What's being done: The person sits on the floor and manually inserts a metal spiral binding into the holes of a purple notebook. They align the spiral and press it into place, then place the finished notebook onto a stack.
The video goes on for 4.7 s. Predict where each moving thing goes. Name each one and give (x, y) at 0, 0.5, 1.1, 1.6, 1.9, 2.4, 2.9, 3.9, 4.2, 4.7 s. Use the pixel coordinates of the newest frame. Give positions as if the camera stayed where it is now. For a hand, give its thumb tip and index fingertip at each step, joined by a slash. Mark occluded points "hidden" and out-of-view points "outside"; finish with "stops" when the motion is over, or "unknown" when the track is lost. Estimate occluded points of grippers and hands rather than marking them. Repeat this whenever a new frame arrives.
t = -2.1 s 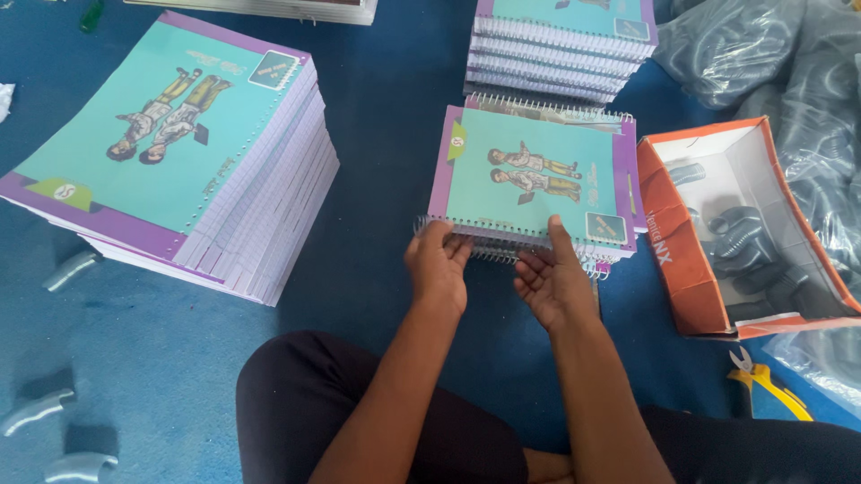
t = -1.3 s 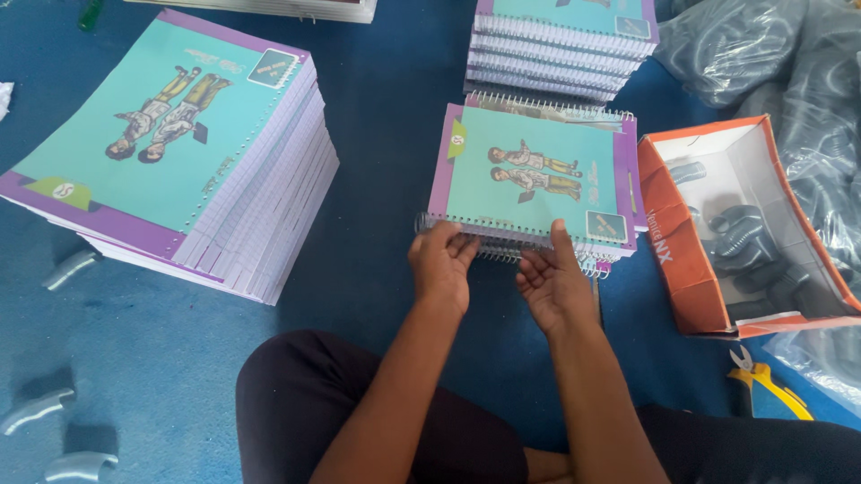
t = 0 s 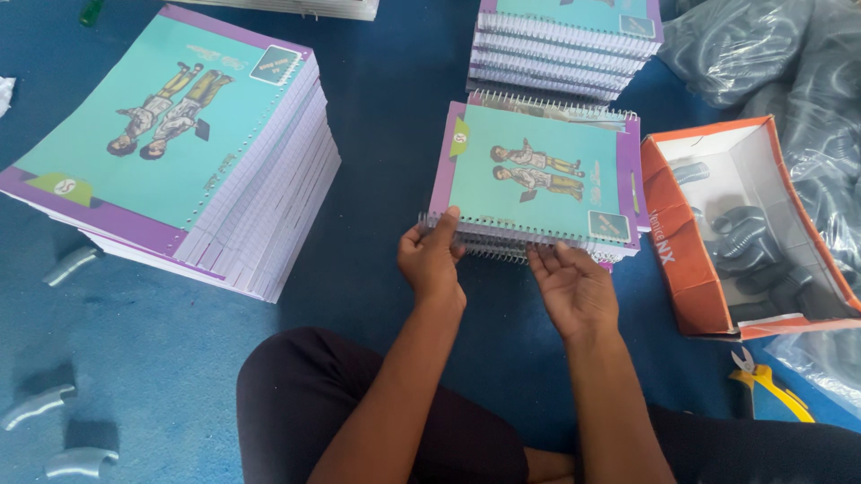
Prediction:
left hand: (455, 213)/(434, 220) (465, 227)/(447, 215) (461, 212)/(466, 222) (462, 219)/(457, 222) (458, 209)/(459, 224) (437, 219)/(437, 210) (437, 207)/(441, 228) (443, 211)/(439, 219) (468, 224)/(451, 214) (468, 210)/(467, 227)
right hand: (562, 246)/(564, 230) (570, 226)/(552, 246) (558, 241)/(557, 230) (571, 217)/(547, 245) (559, 243)/(556, 233) (567, 226)/(553, 246) (606, 239)/(577, 238) (565, 234)/(560, 232) (581, 222)/(553, 244) (557, 240)/(553, 227)

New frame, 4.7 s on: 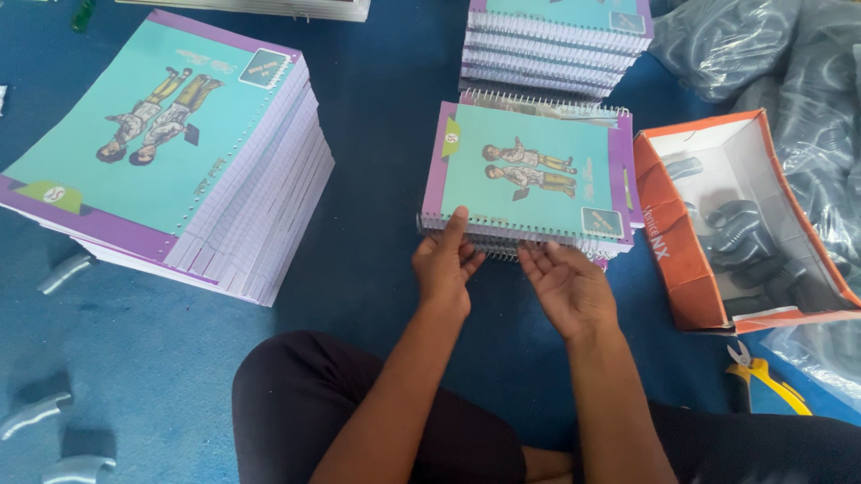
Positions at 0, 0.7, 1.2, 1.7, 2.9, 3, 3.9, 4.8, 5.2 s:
left hand: (462, 210)/(462, 227) (468, 223)/(461, 220) (464, 216)/(467, 221) (473, 217)/(464, 226) (452, 221)/(448, 222) (453, 215)/(449, 223) (451, 220)/(453, 231) (449, 220)/(447, 215) (443, 210)/(452, 222)
right hand: (552, 239)/(549, 225) (561, 214)/(533, 243) (565, 245)/(561, 240) (580, 229)/(562, 240) (625, 221)/(566, 238) (620, 225)/(575, 225) (598, 223)/(571, 233) (627, 223)/(580, 234) (584, 235)/(577, 238)

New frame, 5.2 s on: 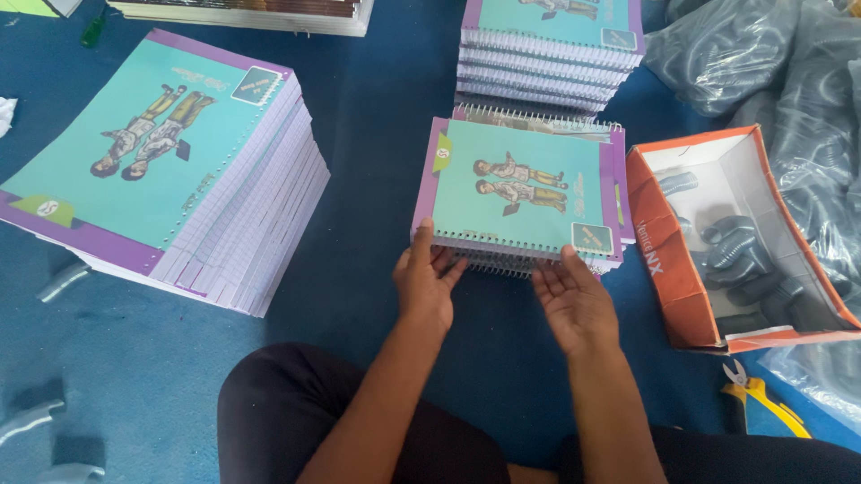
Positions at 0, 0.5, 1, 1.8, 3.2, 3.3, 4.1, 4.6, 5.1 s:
left hand: (426, 225)/(438, 236) (435, 228)/(430, 245) (418, 235)/(421, 226) (441, 232)/(443, 229) (435, 237)/(438, 231) (436, 238)/(440, 236) (443, 230)/(444, 245) (441, 238)/(446, 231) (455, 229)/(455, 238)
right hand: (566, 251)/(562, 252) (580, 248)/(551, 245) (561, 244)/(550, 258) (552, 249)/(547, 255) (605, 243)/(570, 268) (608, 244)/(569, 251) (584, 237)/(556, 260) (572, 245)/(560, 257) (569, 254)/(558, 249)

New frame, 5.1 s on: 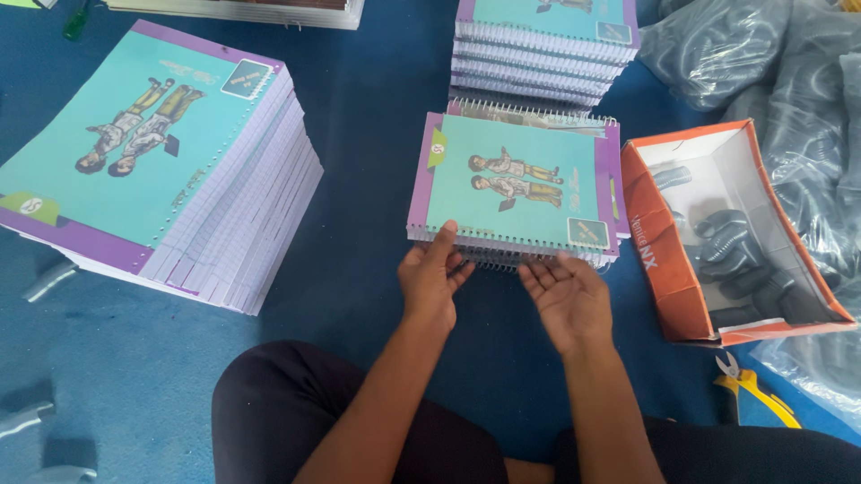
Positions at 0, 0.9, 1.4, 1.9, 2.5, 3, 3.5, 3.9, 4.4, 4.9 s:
purple and teal notebook: (513, 180) (512, 180) (514, 179) (515, 181) (524, 183) stops
left hand: (450, 225)/(450, 234) (477, 236)/(471, 240) (525, 260)/(520, 249) (558, 239)/(546, 254) (502, 250)/(496, 244) (508, 234)/(499, 251) (543, 256)/(532, 248) (545, 242)/(537, 254) (522, 239)/(511, 250) (485, 246)/(480, 239)
right hand: (565, 249)/(553, 244) (608, 249)/(569, 250) (614, 231)/(585, 277) (602, 258)/(581, 252) (613, 257)/(588, 253) (629, 250)/(585, 261) (604, 249)/(581, 267) (592, 255)/(581, 257) (600, 255)/(580, 258) (591, 259)/(585, 258)

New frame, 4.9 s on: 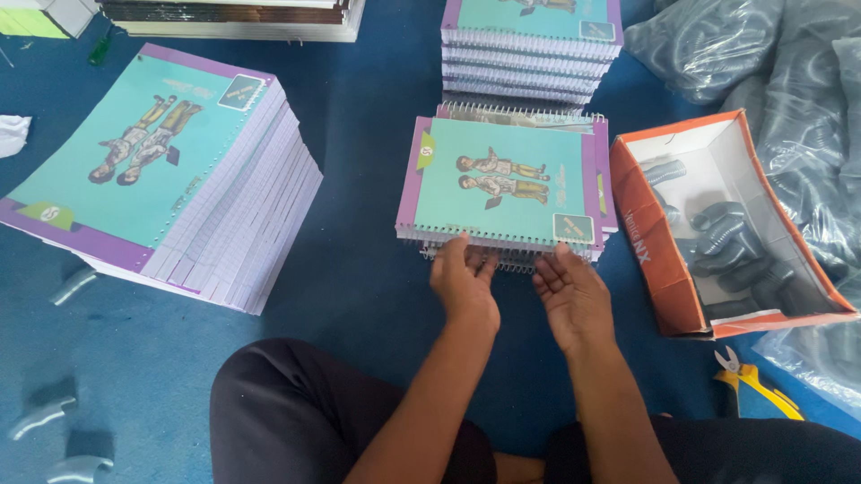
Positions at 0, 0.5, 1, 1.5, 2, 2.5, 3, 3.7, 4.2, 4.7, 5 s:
left hand: (460, 238)/(459, 233) (463, 227)/(460, 239) (409, 226)/(415, 236) (403, 230)/(409, 233) (408, 229)/(411, 231) (428, 233)/(428, 236) (515, 239)/(508, 243) (447, 229)/(455, 236) (400, 239)/(404, 227) (402, 234)/(407, 228) (417, 236)/(429, 239)
right hand: (565, 249)/(562, 249) (552, 253)/(554, 247) (547, 257)/(557, 252) (547, 258)/(557, 254) (554, 256)/(558, 250) (567, 238)/(552, 252) (576, 251)/(564, 253) (589, 249)/(574, 257) stops

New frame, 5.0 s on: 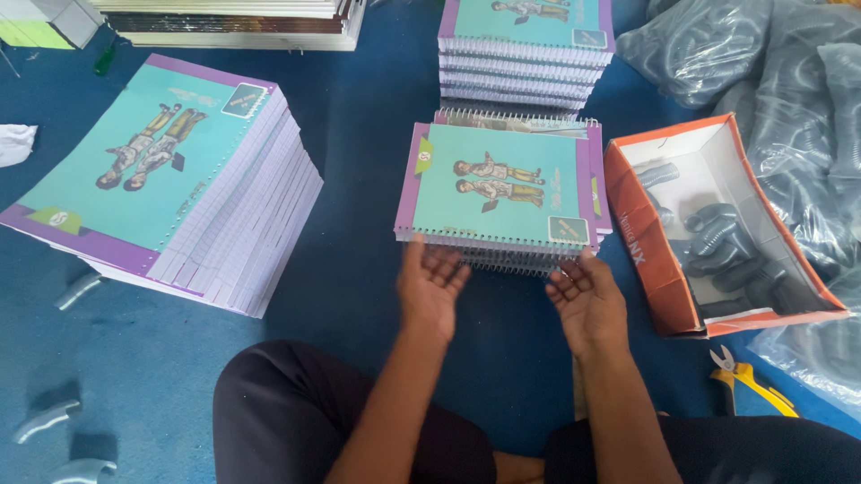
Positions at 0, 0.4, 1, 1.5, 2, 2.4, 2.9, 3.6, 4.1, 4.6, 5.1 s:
left hand: (416, 240)/(429, 243) (522, 274)/(525, 278) (578, 280)/(585, 257) (581, 271)/(586, 247) (578, 265)/(584, 246) (582, 270)/(583, 244) (577, 264)/(584, 241) (579, 260)/(590, 244) (587, 261)/(592, 248) stops
right hand: (588, 252)/(574, 258) (619, 253)/(579, 261) (615, 248)/(582, 268) (624, 253)/(576, 260) (628, 256)/(578, 266) (604, 263)/(582, 271) (592, 267)/(581, 259) (593, 263)/(581, 257) stops

